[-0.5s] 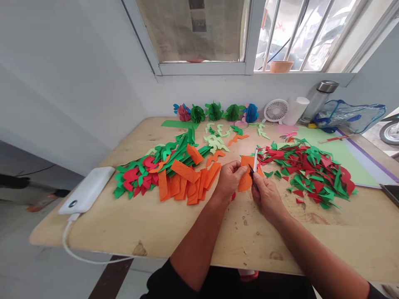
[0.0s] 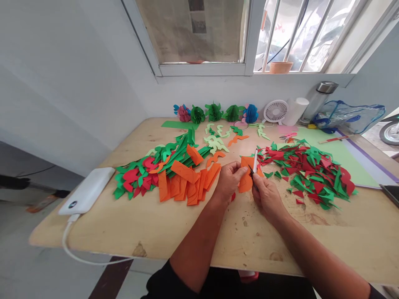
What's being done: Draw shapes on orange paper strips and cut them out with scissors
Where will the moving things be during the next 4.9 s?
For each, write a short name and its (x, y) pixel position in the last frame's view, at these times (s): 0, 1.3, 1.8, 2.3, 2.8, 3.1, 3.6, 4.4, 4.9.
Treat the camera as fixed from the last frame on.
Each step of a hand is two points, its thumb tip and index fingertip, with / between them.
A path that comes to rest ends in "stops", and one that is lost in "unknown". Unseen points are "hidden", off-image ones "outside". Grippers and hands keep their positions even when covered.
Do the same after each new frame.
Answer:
orange paper strip: (246, 174) (247, 177) (246, 177) (246, 179) stops

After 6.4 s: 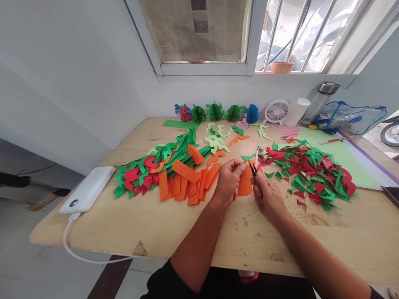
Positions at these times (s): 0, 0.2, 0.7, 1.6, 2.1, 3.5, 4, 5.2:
orange paper strip: (246, 179) (245, 178) (248, 173) (249, 174) (249, 173) (249, 174) (249, 174) (248, 170)
right hand: (256, 172)/(252, 184) (254, 175)/(254, 186) (251, 178)/(254, 182) (258, 172)/(259, 190) (258, 172)/(259, 191) (257, 172)/(259, 191) (257, 172)/(260, 192) (251, 177)/(259, 185)

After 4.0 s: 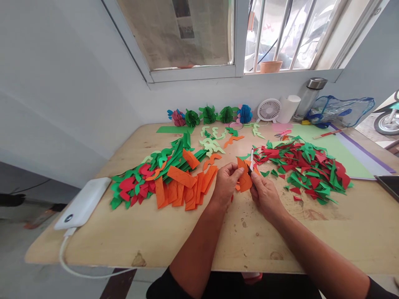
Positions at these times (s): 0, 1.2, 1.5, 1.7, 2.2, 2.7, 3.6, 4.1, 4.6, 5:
small dark scissors: (251, 178) (256, 173) (260, 171) (263, 170) (256, 177) (252, 179) stops
orange paper strip: (244, 174) (242, 171) (244, 171) (245, 171) (237, 164) (231, 161) (236, 163) stops
left hand: (246, 169)/(243, 173) (245, 167)/(241, 170) (248, 169)/(248, 170) (253, 171)/(249, 175) (244, 164)/(242, 169) (239, 162)/(239, 168) (243, 165)/(242, 171) stops
right hand: (251, 171)/(256, 191) (246, 177)/(255, 184) (249, 175)/(259, 183) (251, 174)/(260, 182) (255, 171)/(253, 180) (251, 173)/(246, 182) (249, 175)/(244, 185) (249, 173)/(248, 187) stops

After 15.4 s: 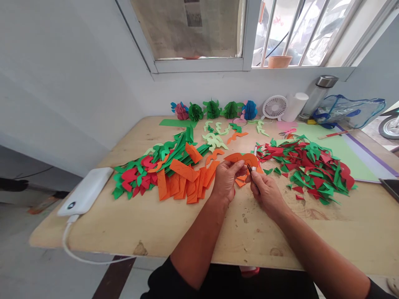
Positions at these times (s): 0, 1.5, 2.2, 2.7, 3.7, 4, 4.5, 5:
right hand: (252, 170)/(248, 184) (258, 167)/(255, 179) (255, 168)/(252, 181) stops

